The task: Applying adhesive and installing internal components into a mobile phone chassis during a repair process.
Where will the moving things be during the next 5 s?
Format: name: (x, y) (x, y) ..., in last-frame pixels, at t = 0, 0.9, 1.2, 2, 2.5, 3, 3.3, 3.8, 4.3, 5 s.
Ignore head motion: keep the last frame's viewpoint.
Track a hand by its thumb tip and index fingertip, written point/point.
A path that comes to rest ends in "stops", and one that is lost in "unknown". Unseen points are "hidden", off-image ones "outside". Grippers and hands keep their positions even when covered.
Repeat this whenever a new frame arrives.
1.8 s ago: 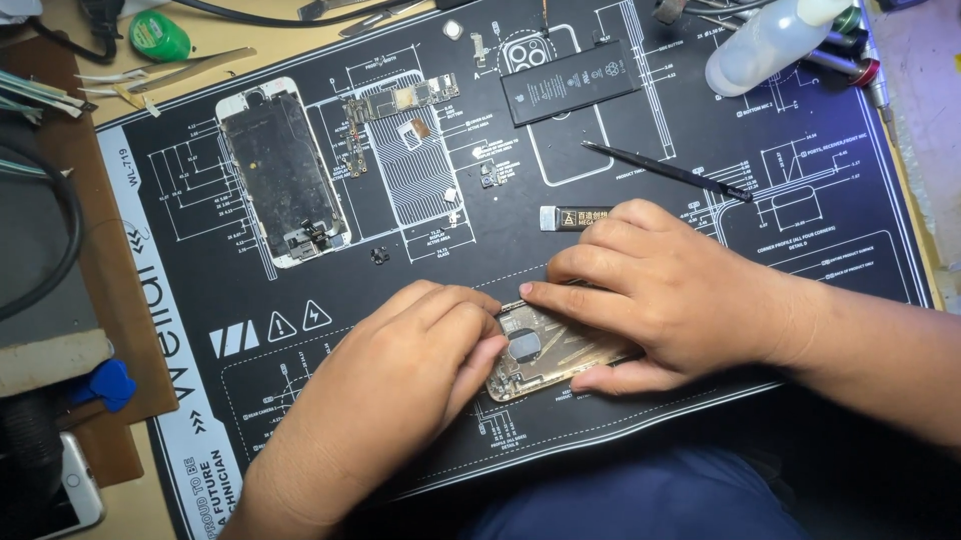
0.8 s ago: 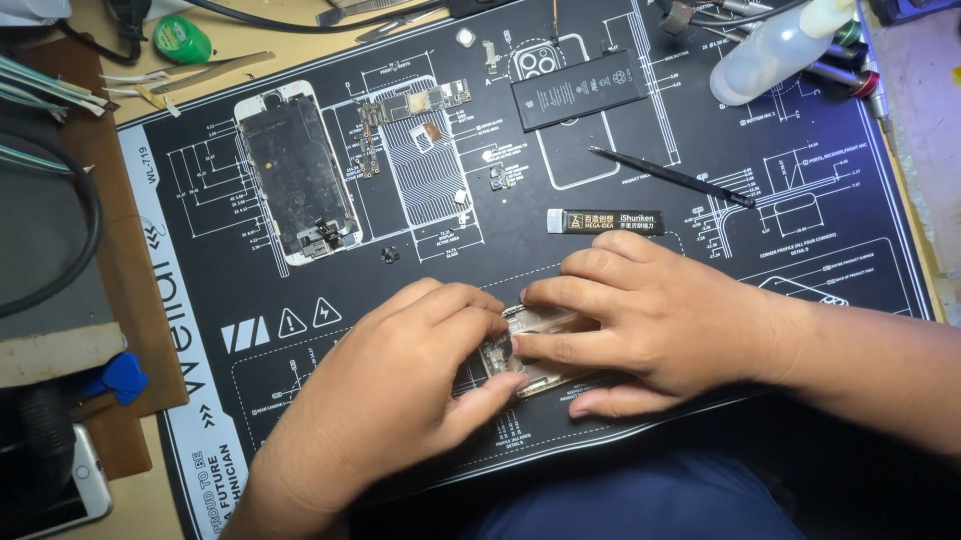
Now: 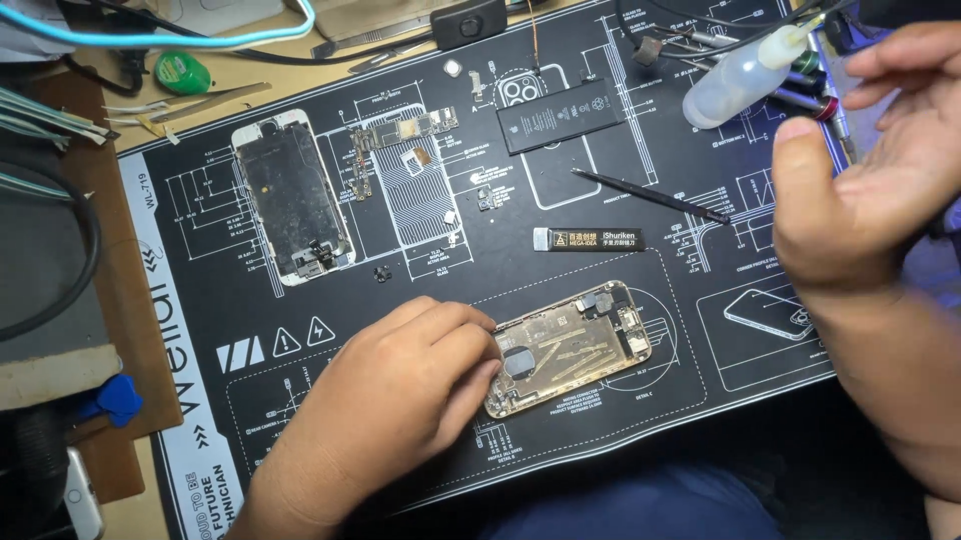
gold phone chassis: (568, 349) (558, 347) (556, 348) (555, 361) stops
translucent squeeze bottle: (739, 81) (678, 228) (610, 302) (591, 308) (587, 306) (585, 309) (581, 313) stops
left hand: (492, 361)/(486, 358) (483, 354)/(475, 355) (482, 354)/(474, 353) (483, 355)/(483, 363) (485, 350)/(489, 364) (487, 351)/(488, 365) (488, 348)/(487, 365) (480, 345)/(482, 362) stops
right hand: (800, 125)/(878, 55) (651, 250)/(699, 192) (621, 312)/(584, 265) (601, 314)/(561, 285) (598, 317)/(558, 282) (597, 321)/(555, 285) (595, 330)/(555, 289) stops

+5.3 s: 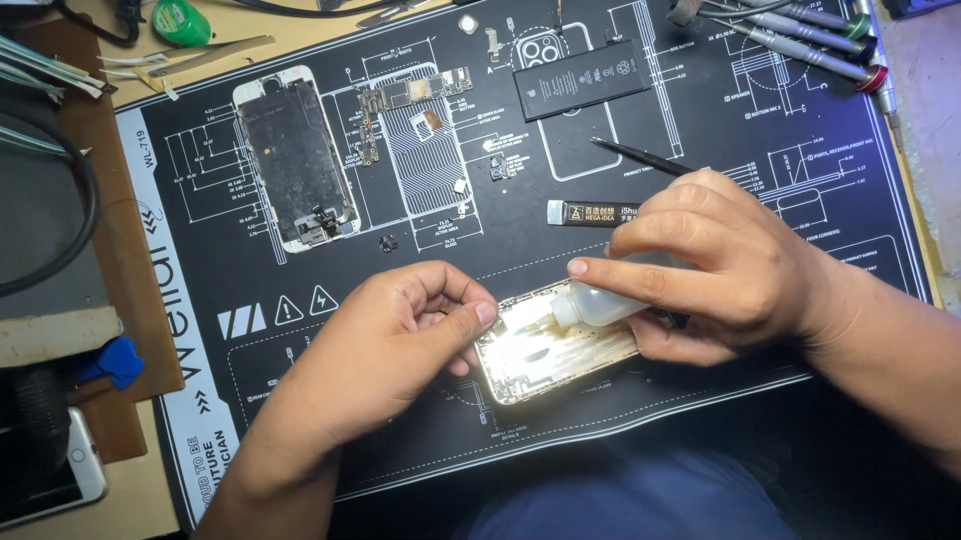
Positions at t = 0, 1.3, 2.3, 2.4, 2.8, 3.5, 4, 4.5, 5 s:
translucent squeeze bottle: (608, 294) (622, 286) (720, 80) stops
left hand: (492, 306)/(493, 322) (494, 313)/(498, 328) (494, 329)/(487, 334) (490, 330)/(486, 335) (491, 320)/(479, 327) (488, 309)/(490, 323) (495, 339)/(499, 330) (497, 349)/(508, 320) (488, 336)/(490, 332)
right hand: (623, 309)/(580, 267) (637, 296)/(591, 257) (738, 128)/(844, 64) (808, 139)/(891, 149) (549, 358)/(528, 329) (548, 357)/(505, 330) (551, 350)/(511, 333) (551, 346)/(512, 331) (561, 376)/(517, 298)

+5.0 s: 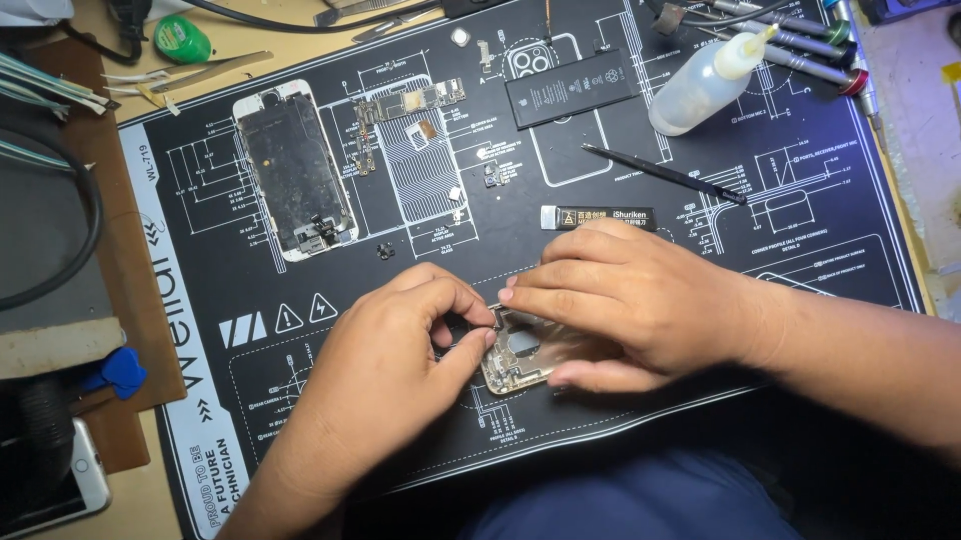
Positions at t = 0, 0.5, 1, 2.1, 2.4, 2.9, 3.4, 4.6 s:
left hand: (483, 338)/(486, 334) (481, 325)/(478, 333) (480, 321)/(478, 331) (479, 321)/(477, 332) (477, 322)/(478, 331) (478, 323)/(478, 330) (489, 333)/(475, 334) (487, 319)/(485, 328)
right hand: (554, 376)/(510, 300) (550, 383)/(516, 294) (550, 383)/(515, 293) (551, 382)/(517, 293) (549, 382)/(518, 292) (552, 385)/(517, 293) (552, 384)/(527, 308) (548, 383)/(498, 327)

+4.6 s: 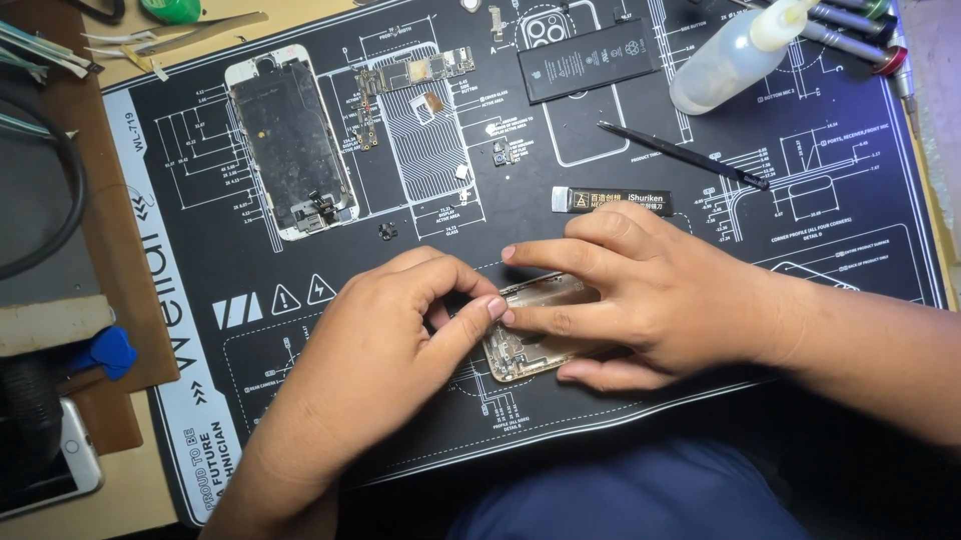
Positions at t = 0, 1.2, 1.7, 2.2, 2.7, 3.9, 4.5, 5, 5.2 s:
flat black pry tool with metal tip: (611, 199) (611, 199) (611, 199) (609, 200) (600, 218) (550, 317) stops
left hand: (494, 304)/(491, 314) (487, 317)/(484, 327) stops
right hand: (556, 372)/(506, 313) (555, 369)/(515, 306) (554, 369)/(515, 304) (599, 212)/(598, 183) (601, 219)/(619, 211) (556, 322)/(531, 301) (560, 316)/(524, 297) (548, 327)/(521, 295) (546, 328)/(523, 291)

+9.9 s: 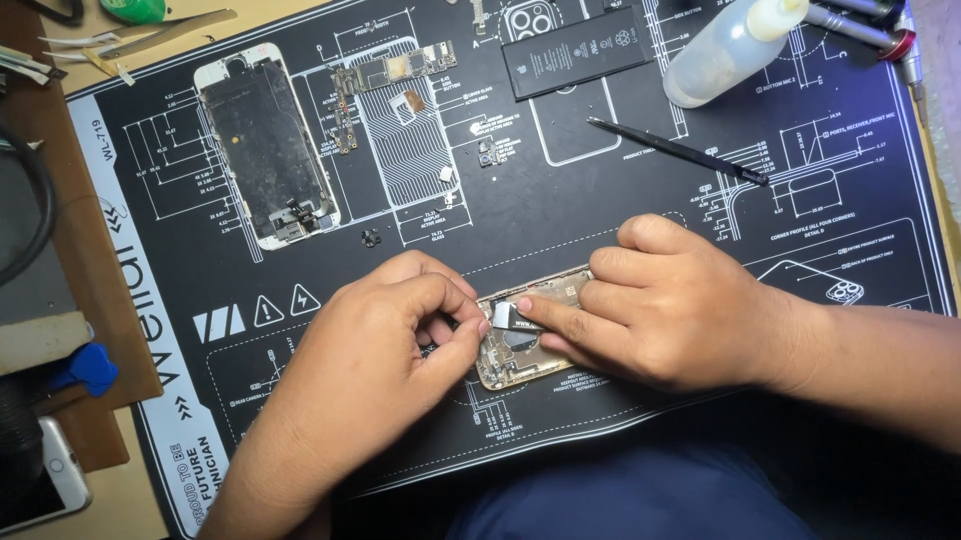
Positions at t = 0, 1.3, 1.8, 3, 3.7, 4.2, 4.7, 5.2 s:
gold phone chassis: (563, 321) (562, 321) (563, 322) (565, 321) (561, 318) (566, 317) (565, 320) (549, 304)
left hand: (477, 326)/(474, 339) (478, 328)/(476, 340) (478, 326)/(476, 338) (479, 331)/(480, 342) (481, 328)/(470, 341) (498, 348)/(477, 325) (526, 377)/(504, 286) (522, 357)/(472, 319)

